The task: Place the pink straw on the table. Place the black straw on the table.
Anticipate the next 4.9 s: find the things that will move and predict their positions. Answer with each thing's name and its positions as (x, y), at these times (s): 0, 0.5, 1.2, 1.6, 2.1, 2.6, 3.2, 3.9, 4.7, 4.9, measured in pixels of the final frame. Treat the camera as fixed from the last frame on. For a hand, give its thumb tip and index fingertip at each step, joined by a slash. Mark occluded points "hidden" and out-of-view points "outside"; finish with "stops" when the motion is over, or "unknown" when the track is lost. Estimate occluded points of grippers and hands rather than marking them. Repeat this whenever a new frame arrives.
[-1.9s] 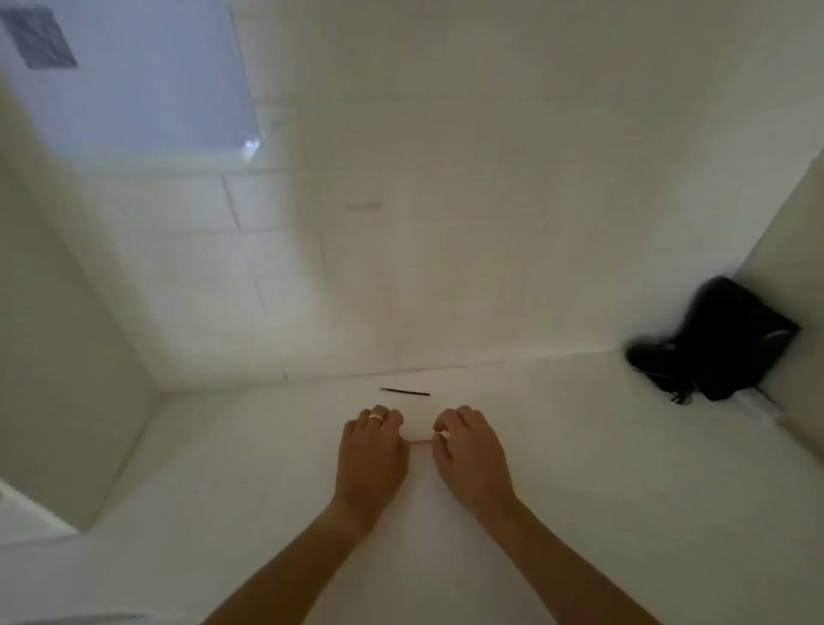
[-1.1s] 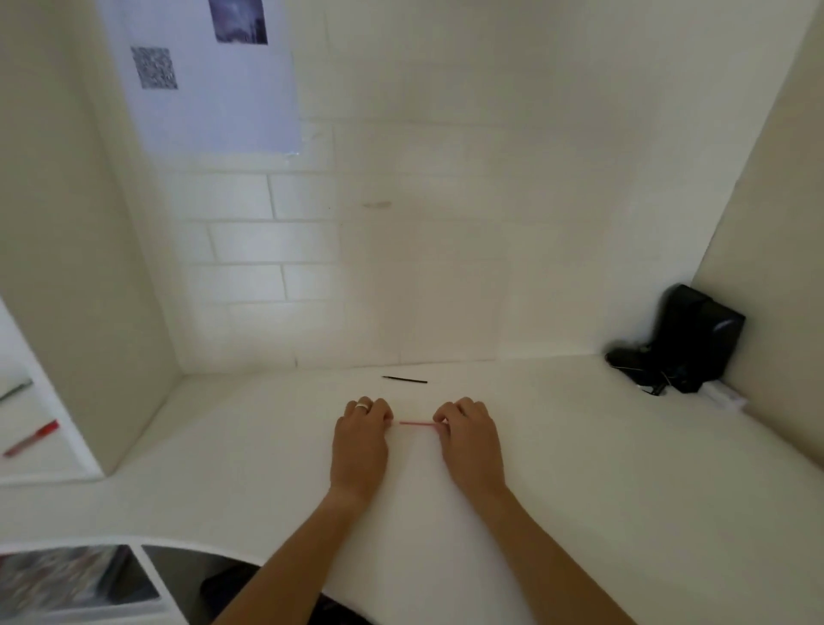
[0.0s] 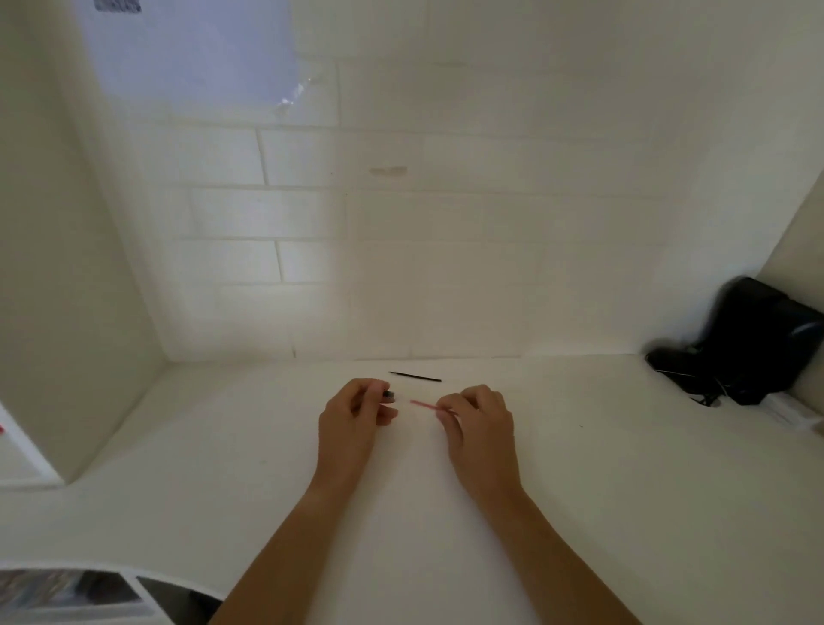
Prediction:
red pen refill (pink straw): (430, 406) (431, 410) (432, 417) (428, 413) (427, 413) (388, 378) (398, 391) hidden hidden hidden
clear pen barrel: (422, 405) (423, 410) (425, 417) (423, 413) (422, 413) (397, 389) (406, 395) (432, 413) (434, 419) (434, 411)
small black pen end cap: (389, 396) (379, 401) hidden hidden hidden (418, 415) (430, 414) (444, 412) (443, 418) (442, 410)
left hand: (373, 385)/(388, 391) (419, 426)/(434, 418) (388, 433)/(413, 425) (390, 424)/(412, 417) (393, 423)/(413, 415) (402, 392)/(398, 392) (392, 388)/(363, 367) (422, 421)/(429, 412) (412, 420)/(432, 422) (410, 420)/(430, 415)
right hand: (445, 415)/(442, 410) (438, 418)/(436, 421) (456, 416)/(458, 416) (489, 390)/(485, 360) (468, 387)/(468, 380) (461, 390)/(450, 388) (444, 418)/(440, 414) (458, 404)/(450, 426) (452, 405)/(448, 434) (452, 407)/(448, 423)

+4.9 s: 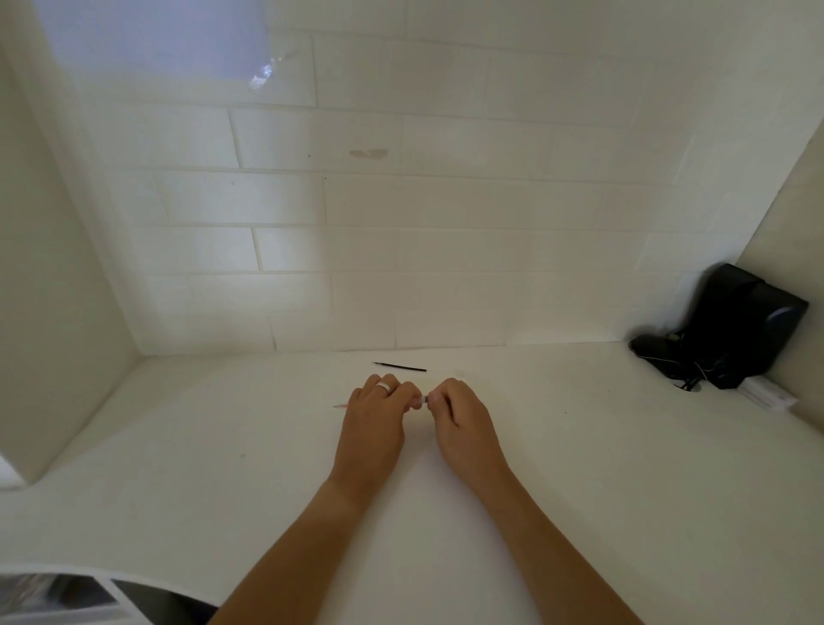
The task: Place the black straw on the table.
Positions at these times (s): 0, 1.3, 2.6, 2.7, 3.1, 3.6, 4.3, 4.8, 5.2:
red pen refill (pink straw): hidden hidden hidden hidden hidden hidden (388, 391) (407, 383) (399, 376)
clear pen barrel: (418, 401) (413, 401) (408, 398) (409, 398) (405, 401) (406, 398) (385, 395) (371, 392) hidden
small black pen end cap: (426, 399) hidden (465, 388) (474, 386) (476, 390) hidden hidden hidden hidden
left hand: (395, 410)/(415, 405) (412, 405)/(419, 397) (405, 403)/(415, 393) (406, 404)/(414, 395) (402, 408)/(412, 397) (397, 404)/(409, 393) (345, 412)/(367, 386) (356, 402)/(373, 389) (363, 397)/(382, 392)
right hand: (437, 396)/(433, 412) (431, 400)/(428, 396) (471, 394)/(466, 387) (481, 393)/(475, 384) (481, 393)/(475, 384) (433, 392)/(430, 384) (446, 401)/(438, 403) (471, 384)/(464, 382) (458, 378)/(451, 377)

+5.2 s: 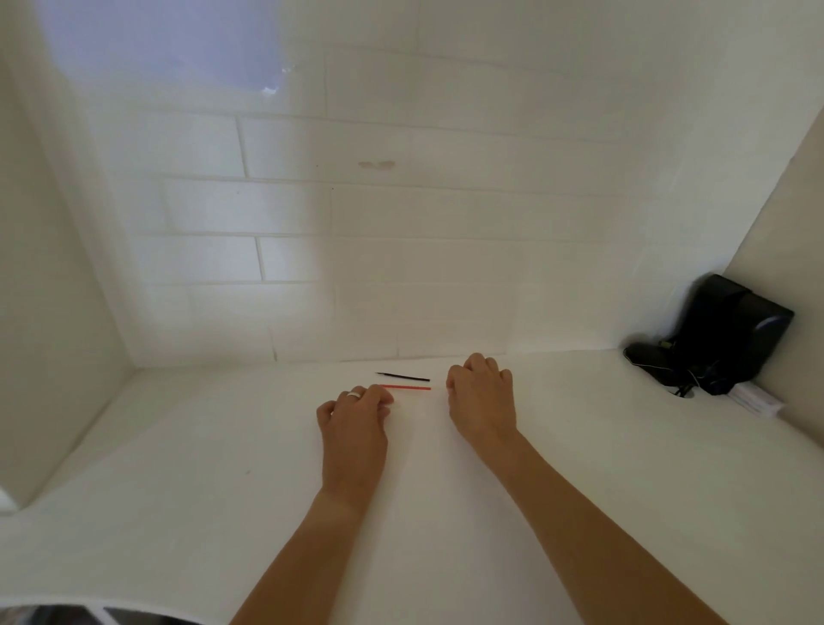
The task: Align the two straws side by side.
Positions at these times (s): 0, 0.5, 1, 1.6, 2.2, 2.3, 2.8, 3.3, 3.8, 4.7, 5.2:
black pen refill (black straw): (404, 376) (404, 376) (405, 363) (420, 411) (421, 412) (421, 412) (422, 414) (419, 413) (413, 410) (405, 415) (400, 417)
clear pen barrel: hidden hidden hidden (381, 410) (380, 407) (381, 407) (382, 408) (380, 409) (395, 408) (419, 415) (403, 416)
left hand: (369, 408)/(388, 403) (367, 409)/(385, 403) (370, 408)/(385, 402) (353, 428)/(379, 408) (348, 436)/(380, 405) (348, 436)/(379, 406) (348, 435)/(380, 407) (348, 436)/(377, 409) (372, 418)/(398, 405) (405, 416)/(420, 411) (404, 419)/(416, 414)
right hand: (463, 388)/(455, 387) (452, 367)/(442, 372) (453, 370)/(438, 365) (460, 422)/(451, 419) (463, 423)/(453, 421) (463, 421)/(453, 419) (462, 421)/(453, 419) (459, 423)/(451, 419) (452, 421)/(441, 413) (439, 414)/(436, 419) (479, 406)/(478, 394)

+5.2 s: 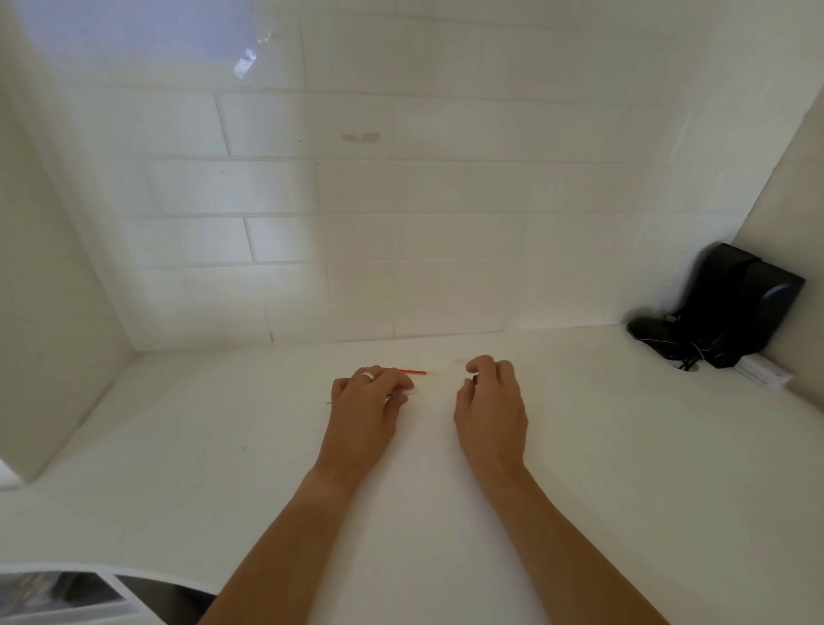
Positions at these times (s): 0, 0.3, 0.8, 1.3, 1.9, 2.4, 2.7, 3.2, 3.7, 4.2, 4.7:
clear pen barrel: (397, 393) (395, 396) (400, 396) (412, 394) (413, 393) (412, 392) (413, 392) (412, 395) (413, 397) (411, 395) (406, 397)
small black pen end cap: (474, 379) (473, 385) (427, 392) (424, 391) (426, 389) (424, 391) (423, 392) stops
right hand: (473, 382)/(472, 370) (478, 389)/(470, 385) (431, 394)/(429, 394) (428, 392)/(427, 392) (429, 394)/(429, 390) (426, 386)/(431, 396) (433, 383)/(431, 401) (430, 392)/(431, 403) stops

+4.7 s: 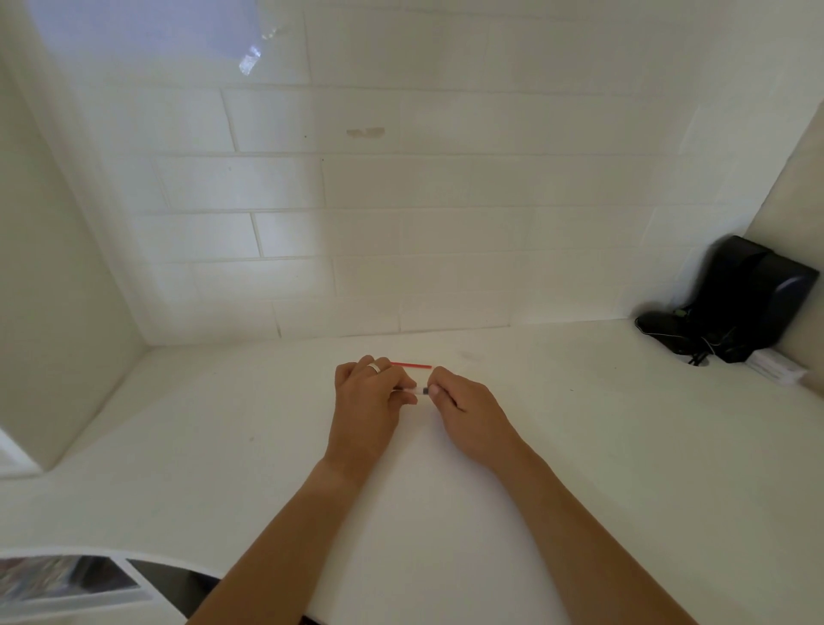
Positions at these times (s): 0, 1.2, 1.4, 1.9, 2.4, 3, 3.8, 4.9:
black pen refill (black straw): (399, 390) (415, 380) (415, 370) (384, 363) (381, 369) (379, 367) (407, 374) (414, 385)
clear pen barrel: (411, 390) (415, 380) (419, 369) (379, 356) (374, 363) (371, 363) (402, 374) (410, 385)
small black pen end cap: (426, 390) (465, 381) (459, 367) (347, 327) (339, 344) (327, 351) (354, 370) (368, 381)
clear pen cap: (466, 354) hidden hidden hidden (448, 368) (431, 380) (440, 378) (445, 385)
left hand: (407, 396)/(408, 394) (398, 388)/(406, 382) (394, 377)/(400, 370) (403, 375)/(357, 325) (384, 364)/(351, 335) (369, 358)/(342, 339) (367, 369)/(375, 372) (366, 385)/(383, 382)
right hand: (436, 384)/(438, 401) (456, 377)/(446, 382) (474, 359)/(464, 359) (475, 367)/(463, 336) (455, 376)/(446, 361) (435, 386)/(428, 378) (447, 379)/(437, 372) (456, 382)/(448, 371)

